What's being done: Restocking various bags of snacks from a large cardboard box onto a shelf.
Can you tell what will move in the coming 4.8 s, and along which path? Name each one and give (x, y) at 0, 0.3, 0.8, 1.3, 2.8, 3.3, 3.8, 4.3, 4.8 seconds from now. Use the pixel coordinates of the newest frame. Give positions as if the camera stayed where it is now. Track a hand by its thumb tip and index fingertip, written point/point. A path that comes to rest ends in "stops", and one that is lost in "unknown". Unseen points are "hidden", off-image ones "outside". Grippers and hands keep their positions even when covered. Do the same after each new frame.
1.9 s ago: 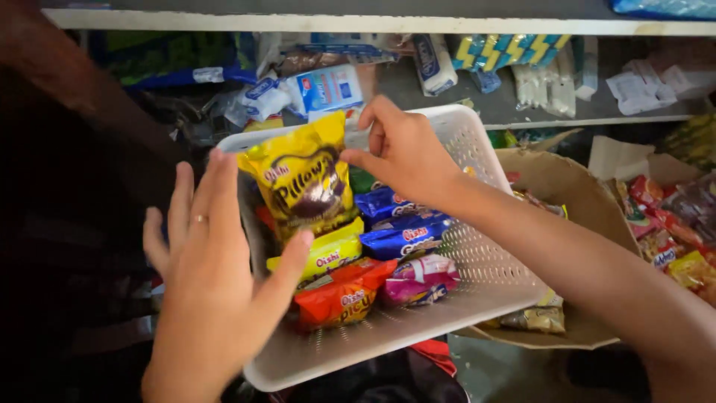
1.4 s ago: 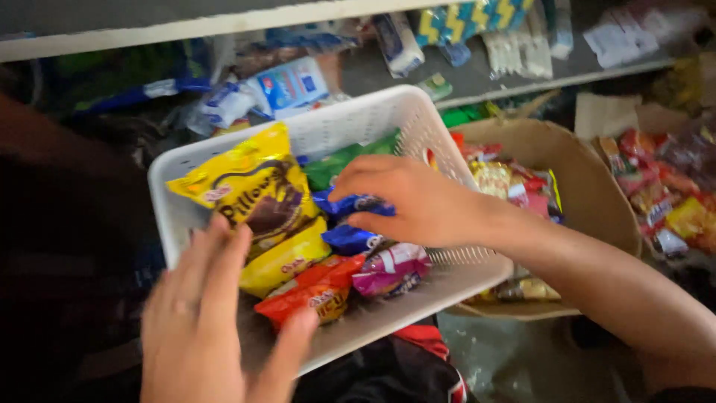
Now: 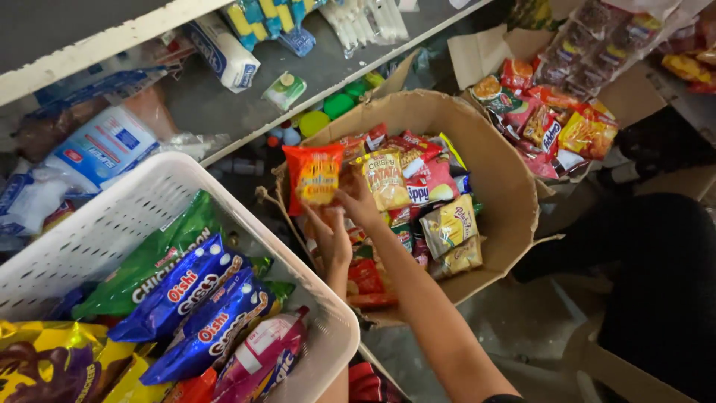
orange-red Spicy Seafood Curls bag: (314, 177) (324, 198) (427, 198) (149, 272) outside outside stops
red and white Rinbee bag: hidden hidden hidden hidden hidden (233, 276) (283, 223) (342, 215) hidden
left hand: (340, 208)/(301, 200) (357, 218)/(344, 206) (398, 282)/(356, 238) outside outside (457, 377)/(394, 275) (313, 242)/(289, 244) (361, 282)/(316, 236) unknown
right hand: (337, 189)/(349, 172) (342, 203)/(353, 207) (436, 224)/(439, 211) outside outside (386, 239)/(379, 201) (298, 234)/(307, 214) (377, 226)/(391, 198) outside

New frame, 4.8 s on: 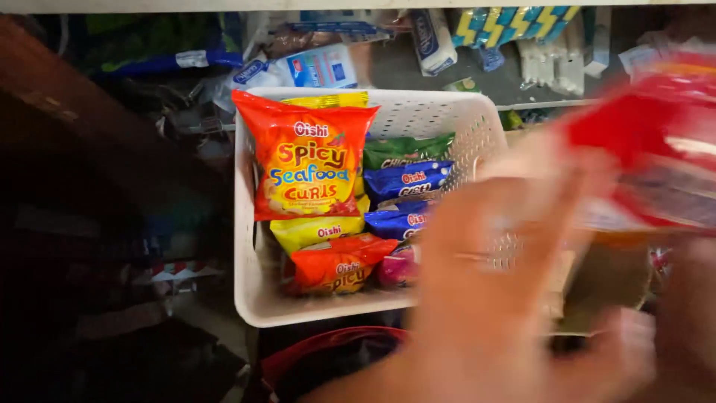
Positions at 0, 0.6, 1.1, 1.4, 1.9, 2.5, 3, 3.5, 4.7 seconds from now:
red and white Rinbee bag: (643, 162) (285, 172) (288, 194) stops
gold Crispy Patata bag: (513, 197) (513, 197) (513, 197) (513, 197) (510, 208) (552, 232) (644, 294) (301, 261) (344, 285)
left hand: (601, 352)/(562, 235) (285, 247)/(232, 176) (478, 278)/(467, 198) outside (539, 237)/(510, 216) (547, 249)/(527, 219) (614, 397)/(593, 284) (263, 284)/(204, 231) (570, 271)/(564, 251)
right hand: (594, 227)/(604, 172) (329, 187)/(338, 147) (438, 248)/(447, 180) (684, 270)/(687, 244) (509, 230)/(532, 223) (565, 244)/(571, 234) (655, 300)/(660, 248) (350, 276)/(364, 261) (548, 258)/(552, 243)

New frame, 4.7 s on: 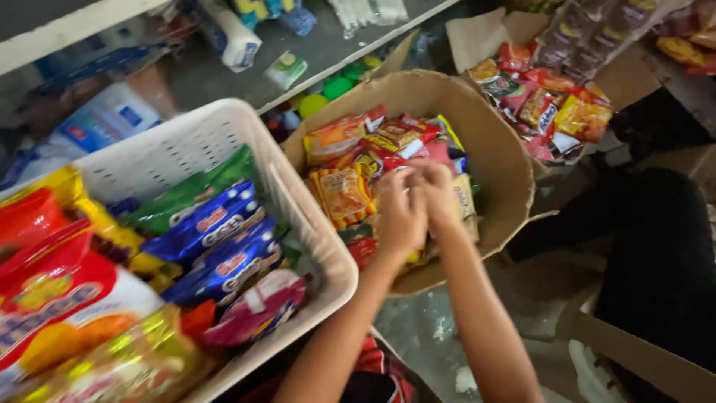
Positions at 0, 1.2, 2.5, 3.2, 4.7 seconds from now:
red and yellow striped Oishi bag: (343, 196) (445, 151) (166, 140) stops
red Chippy bag: (414, 158) (414, 158) (414, 158) (413, 169) (225, 197)
left hand: (417, 188)/(405, 173) (454, 277)/(370, 179) (269, 202)/(195, 75) (408, 210)/(393, 199) (204, 310)/(32, 216)
right hand: (412, 180)/(408, 166) (505, 135)/(485, 113) (259, 176)/(234, 104) (393, 189)/(406, 169) (281, 218)/(308, 214)

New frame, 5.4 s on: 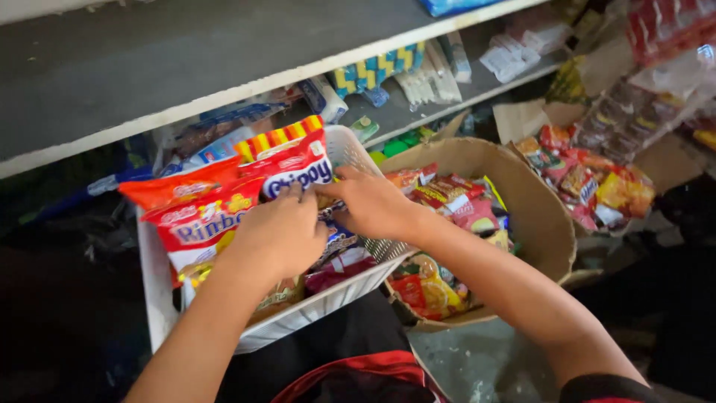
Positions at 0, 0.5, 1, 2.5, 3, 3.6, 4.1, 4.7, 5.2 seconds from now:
red Chippy bag: (293, 177) (282, 191) (282, 191) (282, 191) (282, 191) hidden hidden hidden hidden
pink Pam Pam bag: (479, 217) (471, 206) (464, 196) (461, 169) (317, 187) (282, 189) (291, 204) stops
pale yellow Potato Fries bag: (531, 222) (531, 222) (531, 222) hidden hidden hidden hidden (471, 275) (459, 262)
pale yellow Potato Fries bag: (480, 243) (480, 243) (480, 243) (480, 243) (480, 243) (480, 243) (470, 243) (458, 244) (452, 220)
left hand: (318, 226)/(303, 195) (504, 246)/(494, 179) (461, 254)/(445, 234) (505, 297)/(478, 215) (343, 272)/(315, 214) (349, 272)/(312, 227) (527, 238)/(523, 183) (438, 273)/(430, 254) (454, 260)/(446, 228)
right hand: (337, 218)/(310, 189) (449, 216)/(454, 195) (471, 210)/(478, 199) (491, 202)/(498, 170) (351, 217)/(337, 151) (352, 221)/(315, 184) (478, 211)/(489, 169) (476, 263)/(476, 250) (474, 265)/(474, 229)

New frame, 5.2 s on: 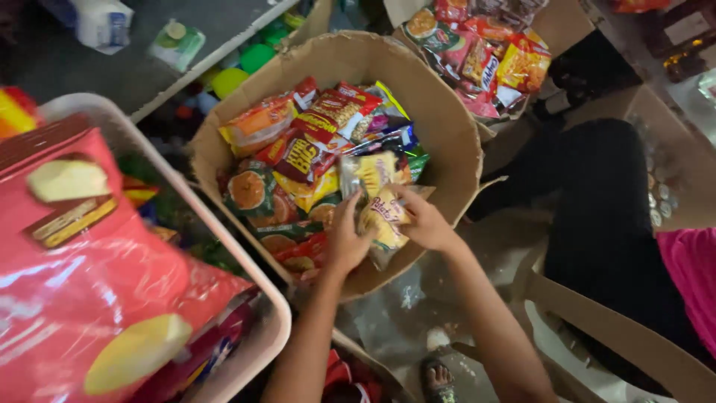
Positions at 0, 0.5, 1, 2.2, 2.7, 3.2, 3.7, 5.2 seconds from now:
pale yellow Potato Fries bag: (385, 222) (465, 237) (94, 334) (165, 363) stops
pale yellow Potato Fries bag: (368, 175) (368, 175) (368, 175) (375, 187) (376, 187) (405, 167) (456, 222) outside
left hand: (376, 229)/(359, 195) (405, 383)/outside outside (375, 225)/(367, 204) (364, 214)/(358, 198) (401, 229)/(378, 187) outside outside
right hand: (399, 229)/(391, 187) (481, 219)/(523, 156) (154, 329)/(111, 234) (400, 166)/(394, 160) (383, 196)/(370, 203) (407, 189)/(411, 179) (468, 202)/(437, 154) outside

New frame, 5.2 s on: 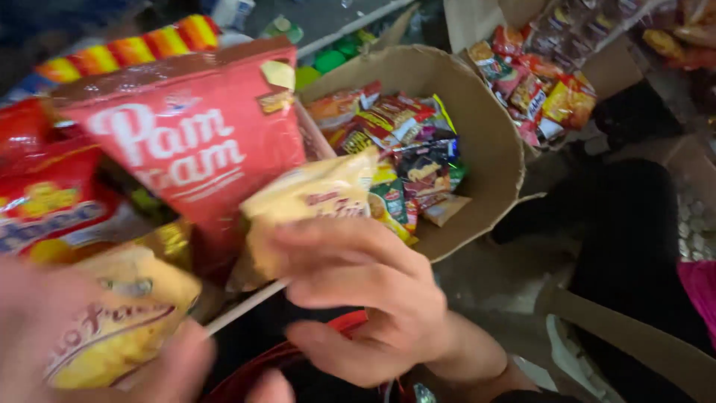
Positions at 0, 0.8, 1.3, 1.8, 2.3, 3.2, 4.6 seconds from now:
pale yellow Potato Fries bag: (445, 208) (445, 208) (450, 197) (486, 178) outside outside hidden
black Piattos bag: (423, 174) (428, 157) (431, 169) stops
left hand: (329, 322)/(284, 269) (428, 191)/(423, 181) (416, 204)/(413, 201) (460, 202)/(450, 165) (463, 373)/(451, 346) outside (372, 179)/(358, 166)
right hand: (296, 307)/(308, 259) (435, 164)/(434, 156) (433, 184)/(444, 202) (469, 199)/(485, 169) unknown

